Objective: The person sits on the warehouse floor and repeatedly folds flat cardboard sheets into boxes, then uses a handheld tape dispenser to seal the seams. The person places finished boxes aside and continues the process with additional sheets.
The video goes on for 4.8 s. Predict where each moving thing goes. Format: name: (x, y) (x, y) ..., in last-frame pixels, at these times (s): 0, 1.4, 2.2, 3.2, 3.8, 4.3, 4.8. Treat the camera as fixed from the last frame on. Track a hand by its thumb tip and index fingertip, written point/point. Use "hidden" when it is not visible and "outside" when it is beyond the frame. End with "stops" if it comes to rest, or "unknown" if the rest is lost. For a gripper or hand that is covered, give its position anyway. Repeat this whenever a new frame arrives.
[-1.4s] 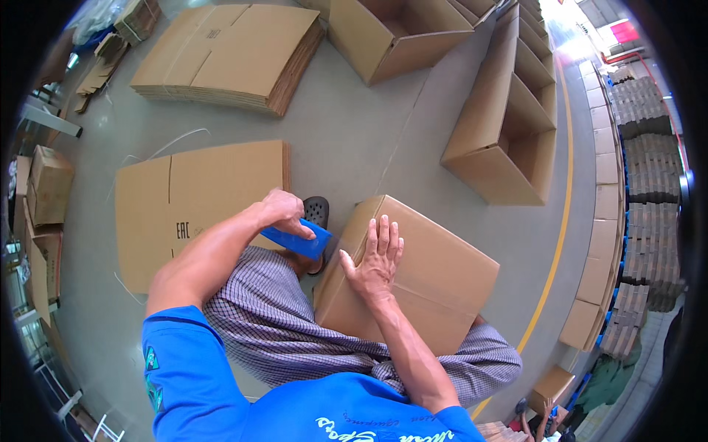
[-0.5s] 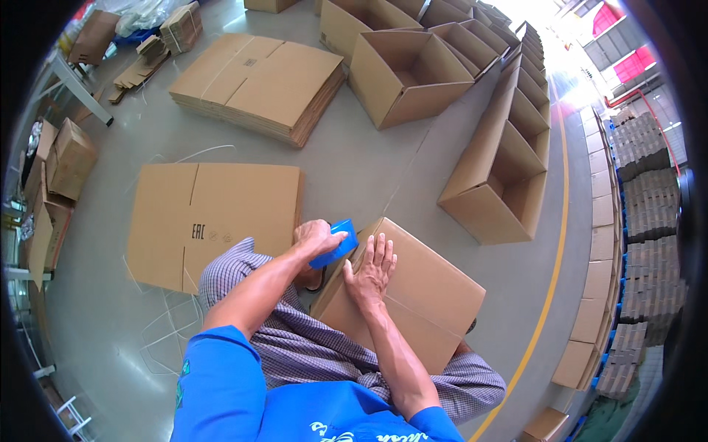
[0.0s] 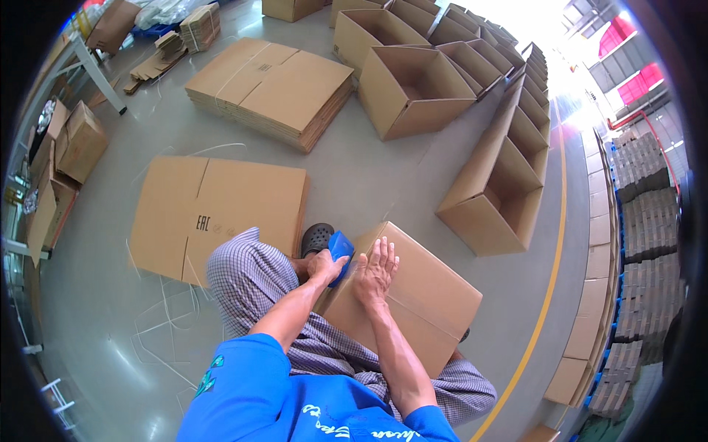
blue tape dispenser: (338, 256) (346, 200) (353, 242) (407, 316) (390, 323) (369, 267) (375, 268)
taped cardboard box: (406, 298) (455, 270) (466, 272) stops
left hand: (347, 259)/(328, 256) (351, 215)/(338, 206) (351, 254)/(344, 248) (383, 316)/(396, 307) (390, 321)/(377, 308) (373, 268)/(359, 251) (382, 269)/(361, 248)
right hand: (361, 256)/(379, 240) (432, 306)/(461, 317) (397, 315)/(429, 294) (434, 334)/(429, 323) (411, 332)/(400, 331) (465, 355)/(460, 361) (464, 336)/(457, 343)

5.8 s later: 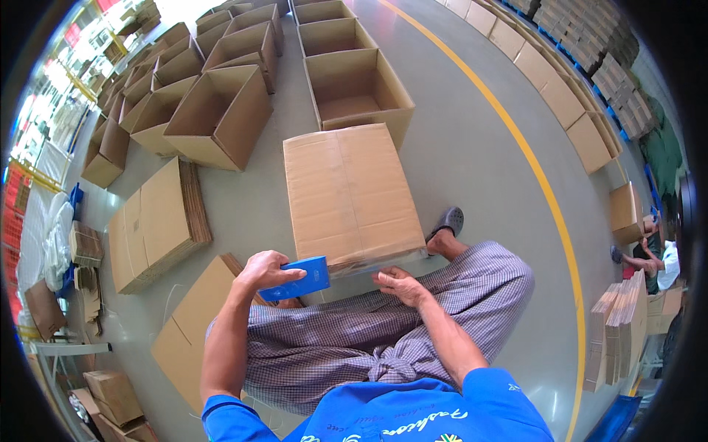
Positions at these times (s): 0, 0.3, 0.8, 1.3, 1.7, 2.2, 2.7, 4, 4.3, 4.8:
blue tape dispenser: (297, 280) (298, 278) (232, 290) (252, 284) (281, 282) (294, 281) (285, 279) (327, 207) stops
left hand: (304, 274)/(283, 274) (307, 274)/(286, 273) (240, 290)/(226, 283) (259, 278)/(244, 273) (290, 274)/(268, 272) (296, 268)/(276, 271) (290, 263)/(270, 259) (343, 263)/(342, 260) (342, 260)/(343, 257) (313, 268)/(302, 256)
right hand: (381, 272)/(379, 270) (382, 244)/(382, 253) (383, 242)/(386, 253) (385, 243)/(386, 254) (382, 246)/(383, 254) (375, 239)/(377, 249) (372, 240)/(375, 253) (374, 255)/(375, 244) (379, 255)/(379, 244) (411, 246)/(419, 228)

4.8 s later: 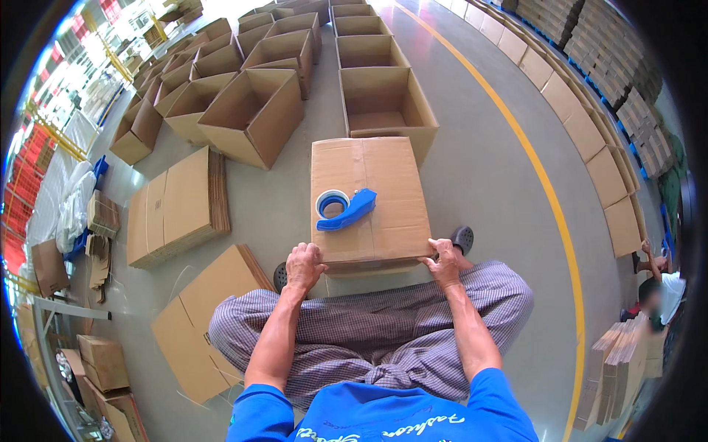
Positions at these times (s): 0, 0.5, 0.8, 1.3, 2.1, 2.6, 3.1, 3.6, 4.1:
blue tape dispenser: (345, 210) (345, 210) (345, 210) (345, 210) (345, 210) (345, 210) (323, 261) (277, 285) (250, 183)
taped cardboard box: (370, 204) (366, 204) (368, 203) (370, 202) (372, 241) (376, 240) (358, 245) (364, 246) (363, 244)
left hand: (325, 267)/(317, 253) (316, 265)/(314, 259) (356, 269)/(326, 258) (312, 247)/(323, 249) (306, 291)/(314, 292) (311, 286)/(303, 295) (323, 280)/(314, 264) (286, 296)/(276, 296) (260, 193)/(250, 193)
right hand: (422, 258)/(431, 241) (425, 257)/(430, 259) (394, 264)/(414, 259) (442, 238)/(440, 237) (434, 284)/(428, 289) (443, 282)/(429, 281) (410, 288)/(419, 288) (397, 210)/(420, 188) (423, 226)/(447, 224)

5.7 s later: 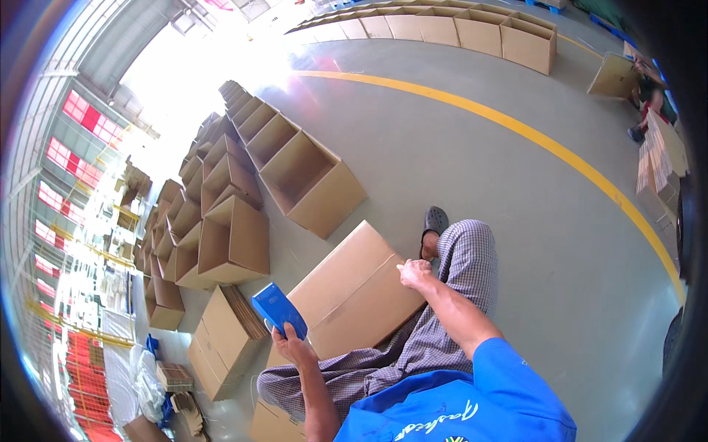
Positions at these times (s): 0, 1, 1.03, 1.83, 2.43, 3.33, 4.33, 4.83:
blue tape dispenser: (279, 312) (272, 347) (272, 346) (281, 304) (290, 325) (349, 350) (317, 339) (316, 342)
taped cardboard box: (345, 298) (329, 291) (330, 289) (346, 285) (338, 275) (328, 264) stops
left hand: (285, 326)/(281, 321) (286, 351)/(280, 350) (285, 350)/(279, 350) (297, 307)/(289, 307) (303, 339)/(295, 333) (335, 363)/(337, 349) (315, 338)/(302, 344) (315, 336)/(306, 342)
right hand: (396, 268)/(409, 270) (383, 279)/(394, 273) (377, 270)/(388, 259) (397, 271)/(417, 258) (387, 309)/(380, 269) (374, 325)/(373, 330) (405, 256)/(416, 264) (427, 306)/(434, 288)

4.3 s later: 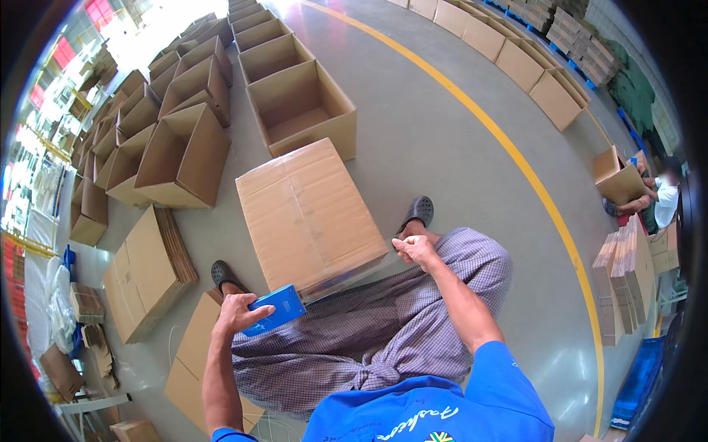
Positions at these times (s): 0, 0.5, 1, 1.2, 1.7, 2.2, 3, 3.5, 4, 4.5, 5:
blue tape dispenser: (273, 311) (270, 312) (272, 308) (271, 311) (236, 320) (218, 329) (269, 317) (258, 240) (293, 225) stops
left hand: (273, 309)/(252, 312) (272, 307)/(255, 309) (277, 306)/(257, 307) (275, 310)/(254, 311) (242, 318)/(225, 317) (224, 328)/(212, 328) (276, 307)/(258, 305) (267, 254)/(255, 252) (316, 283)/(310, 277) (321, 285)/(313, 276) (286, 294)/(270, 284)
right hand: (392, 239)/(399, 252) (389, 294)/(397, 277) (344, 264)/(346, 273) (345, 262)/(348, 271) (344, 262)/(349, 273) (346, 262)/(351, 273) (346, 263)/(352, 271) (343, 269)/(344, 274) (336, 298)/(341, 292) (341, 277)/(336, 263) (375, 256)/(381, 235)

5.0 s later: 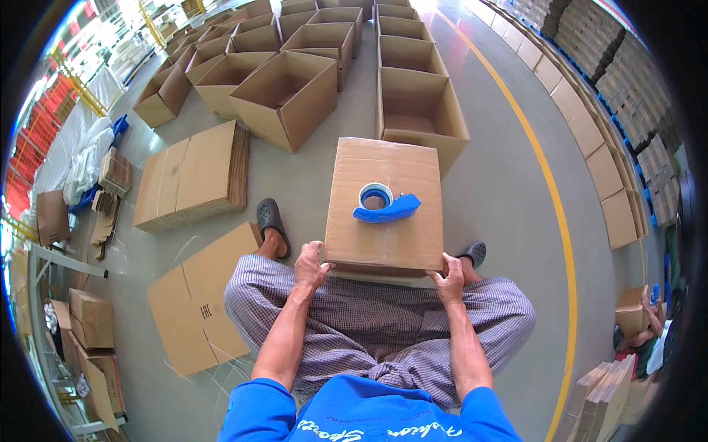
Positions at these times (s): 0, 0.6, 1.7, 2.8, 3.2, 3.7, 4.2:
blue tape dispenser: (385, 206) (385, 206) (385, 206) (391, 263) (294, 238) (251, 246) (275, 227)
taped cardboard box: (385, 207) (385, 210) (388, 207) (387, 248) (360, 243) (350, 234) (439, 215)
left hand: (333, 263)/(324, 246) (352, 265)/(328, 258) (330, 248)/(319, 246) (376, 287)/(378, 266) (303, 260)/(291, 257) (262, 256)/(257, 255) (287, 235)/(284, 232)
right hand: (430, 271)/(443, 255) (424, 270)/(434, 267) (441, 257)/(442, 258) (433, 286)/(438, 292) (391, 287)/(384, 287) (402, 264)/(395, 262) (395, 255)/(406, 243)

